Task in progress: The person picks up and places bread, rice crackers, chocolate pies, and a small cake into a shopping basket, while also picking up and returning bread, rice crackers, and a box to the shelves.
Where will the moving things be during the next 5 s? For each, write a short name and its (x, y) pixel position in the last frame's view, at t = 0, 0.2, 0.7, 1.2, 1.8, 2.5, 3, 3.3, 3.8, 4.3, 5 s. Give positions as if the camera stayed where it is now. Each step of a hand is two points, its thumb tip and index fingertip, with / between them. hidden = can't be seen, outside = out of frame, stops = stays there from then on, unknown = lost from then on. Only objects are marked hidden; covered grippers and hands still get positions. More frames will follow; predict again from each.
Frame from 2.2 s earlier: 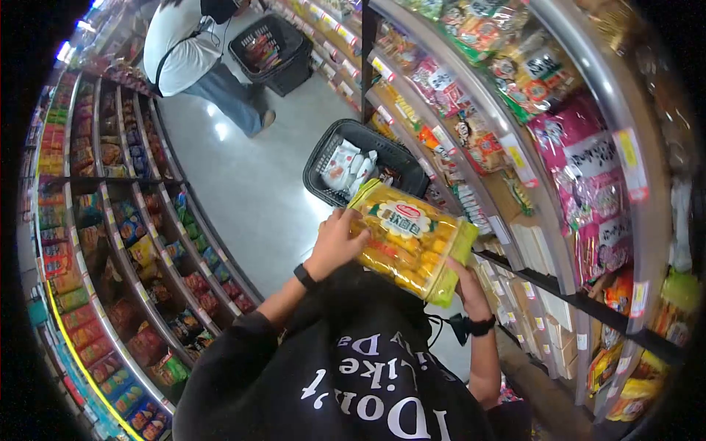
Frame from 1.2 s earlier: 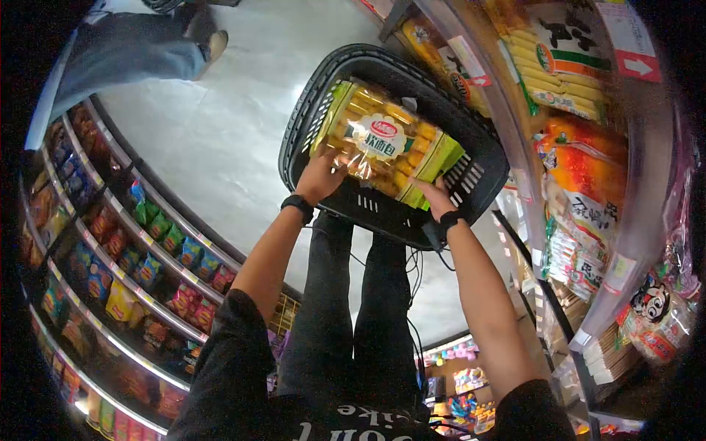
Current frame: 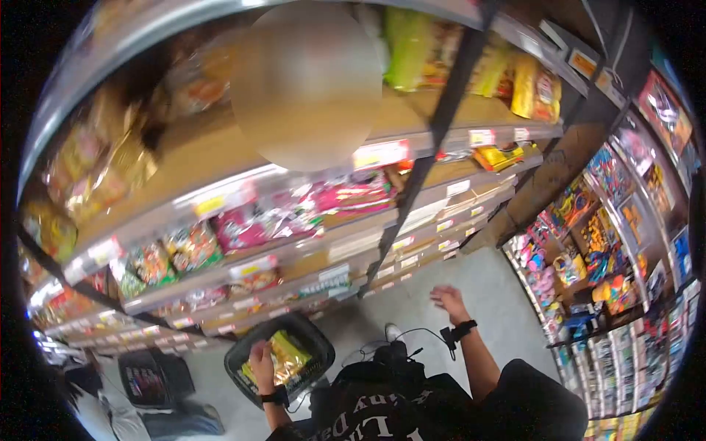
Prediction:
yellow-edged bag of orange bread: (536, 88) (536, 88) (536, 88) (540, 93) (552, 133) (404, 325) (268, 386) (254, 383) (264, 369) stops
left hand: (266, 346)/(266, 345) (346, 265)/(347, 261) (535, 116)/(520, 109) (547, 98)/(529, 100) (551, 170)/(544, 131) (391, 399)/(355, 361) (266, 435)/(241, 413) (247, 419)/(234, 403) (257, 392)/(253, 386) (239, 406)/(239, 404) (199, 392)/(203, 390)
right hand: (438, 291)/(435, 288) (509, 209)/(507, 204) (559, 111)/(557, 114) (560, 102)/(556, 105) (573, 164)/(579, 160) (467, 310)/(454, 285) (318, 372)/(305, 348) (289, 367)/(282, 357) (277, 353)/(275, 350) (277, 364)/(284, 363) (349, 379)/(347, 380)

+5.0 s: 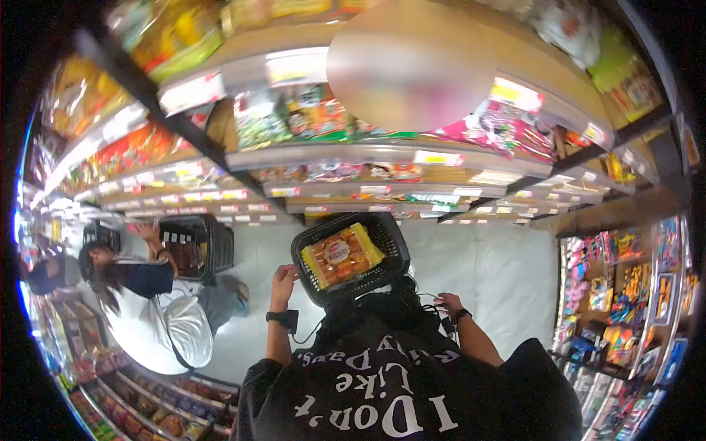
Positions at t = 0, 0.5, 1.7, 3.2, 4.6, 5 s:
pink bag of black rice crackers: (477, 115) (477, 115) (490, 133) (364, 244) (340, 251) (340, 251)
red and beige bag of rice crackers: (395, 172) (395, 172) (395, 172) (395, 172) (424, 163) (442, 164)
left hand: (292, 269)/(295, 268) (424, 196)/(424, 184) (460, 164)/(444, 141) (359, 264)/(343, 254) (407, 178)/(394, 162) (421, 169)/(413, 155)
right hand: (439, 292)/(435, 293) (505, 247)/(498, 244) (542, 139)/(545, 139) (401, 252)/(396, 245) (451, 175)/(451, 162) (447, 172)/(448, 155)

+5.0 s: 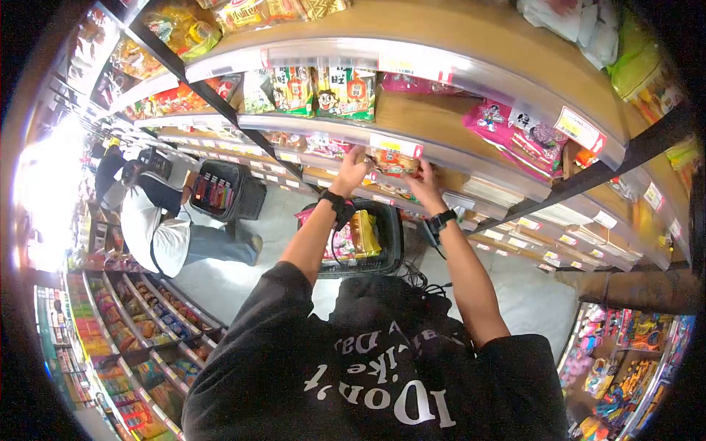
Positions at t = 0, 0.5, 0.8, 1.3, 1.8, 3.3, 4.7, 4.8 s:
red and beige bag of rice crackers: (394, 162) (384, 186) (381, 235) (364, 226) stops
second pink bag of black rice crackers: (329, 147) (329, 147) (329, 147) (329, 147) (329, 147) (327, 148) (321, 231) (319, 231)
left hand: (369, 163)/(369, 148) (358, 216)/(360, 191) (358, 259)/(366, 249) (355, 239)/(355, 236) (363, 244)/(359, 237) (265, 219)/(271, 216) (305, 251)/(304, 245) (299, 253)/(301, 250)
right hand: (400, 172)/(410, 155) (403, 202)/(412, 190) (396, 241)/(401, 240) (379, 238)/(379, 232) (383, 238)/(388, 228) (332, 143)/(342, 141) (332, 238)/(341, 229) (337, 242)/(343, 236)

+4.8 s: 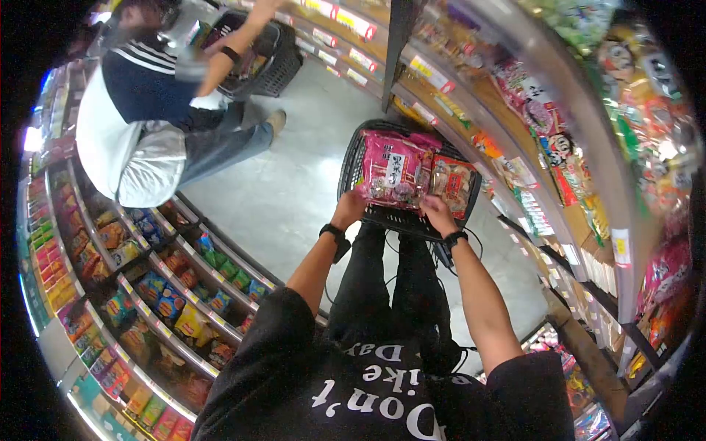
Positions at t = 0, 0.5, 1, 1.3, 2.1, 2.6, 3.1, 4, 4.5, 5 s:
clear cake pack with purple label: (458, 44) (458, 44) (458, 44) (458, 44) (448, 46) (446, 49) (465, 69) (439, 208) (448, 180) (448, 185)
left hand: (365, 202)/(365, 194) (354, 217)/(353, 214) (396, 200)/(399, 195) (338, 203)/(342, 197) (320, 187)/(327, 184) (320, 193)/(327, 189) (328, 190)/(334, 187) (416, 216)/(416, 218) (440, 198)/(426, 180) (407, 207)/(410, 207)
right hand: (420, 204)/(425, 195) (503, 267)/(496, 262) (537, 196)/(527, 187) (507, 67)/(496, 61) (480, 58)/(482, 61) (478, 49)/(487, 56) (505, 84)/(500, 84) (458, 223)/(454, 230) (454, 196)/(451, 194) (469, 215)/(465, 209)

